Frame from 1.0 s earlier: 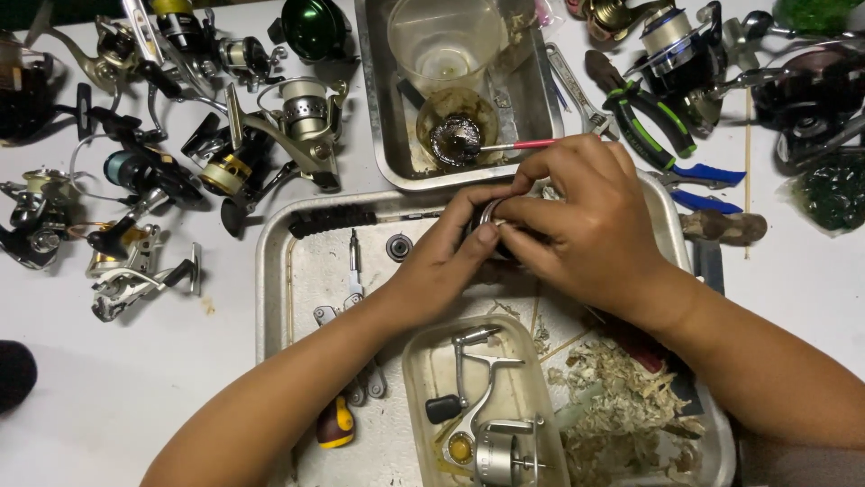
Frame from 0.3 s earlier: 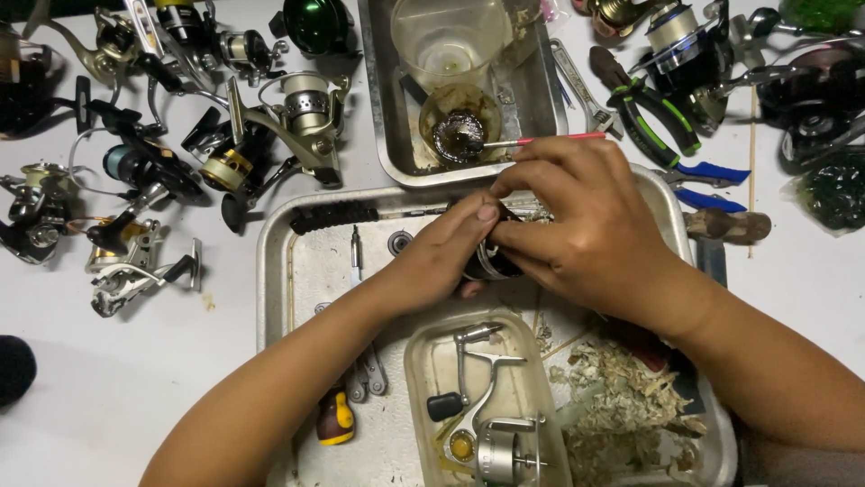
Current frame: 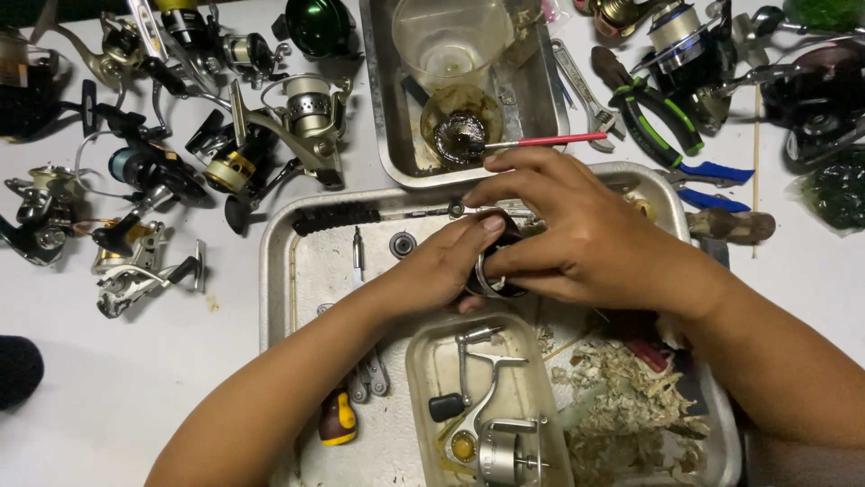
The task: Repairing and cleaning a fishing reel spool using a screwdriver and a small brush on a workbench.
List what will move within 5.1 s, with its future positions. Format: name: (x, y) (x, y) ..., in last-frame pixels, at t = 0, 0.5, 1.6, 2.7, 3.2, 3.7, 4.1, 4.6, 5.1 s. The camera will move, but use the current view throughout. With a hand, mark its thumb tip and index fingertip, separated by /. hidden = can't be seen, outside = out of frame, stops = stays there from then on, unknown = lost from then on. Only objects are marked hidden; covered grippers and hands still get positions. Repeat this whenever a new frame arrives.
black and silver reel spool with green line: (495, 262) (489, 257) (488, 259) (482, 250) (477, 243) (462, 221) (465, 230) (480, 243) (483, 240)
crumpled dirty tissue: hidden (571, 215) (542, 240) (509, 265) (499, 271) (537, 214) (485, 201) (498, 195) (499, 192)
left hand: (498, 219)/(494, 255) (486, 201)/(525, 271) (482, 196)/(520, 243) (488, 214)/(493, 235) (478, 211)/(490, 218) (483, 264)/(472, 144) (498, 277)/(472, 157) (511, 291)/(489, 176) (524, 283)/(490, 142)
right hand: (497, 288)/(489, 268) (560, 207)/(557, 203) (564, 233)/(533, 221) (520, 268)/(493, 254) (487, 283)/(470, 268) (544, 208)/(517, 198) (509, 230)/(489, 225) (518, 222)/(496, 208) (519, 229)/(505, 207)

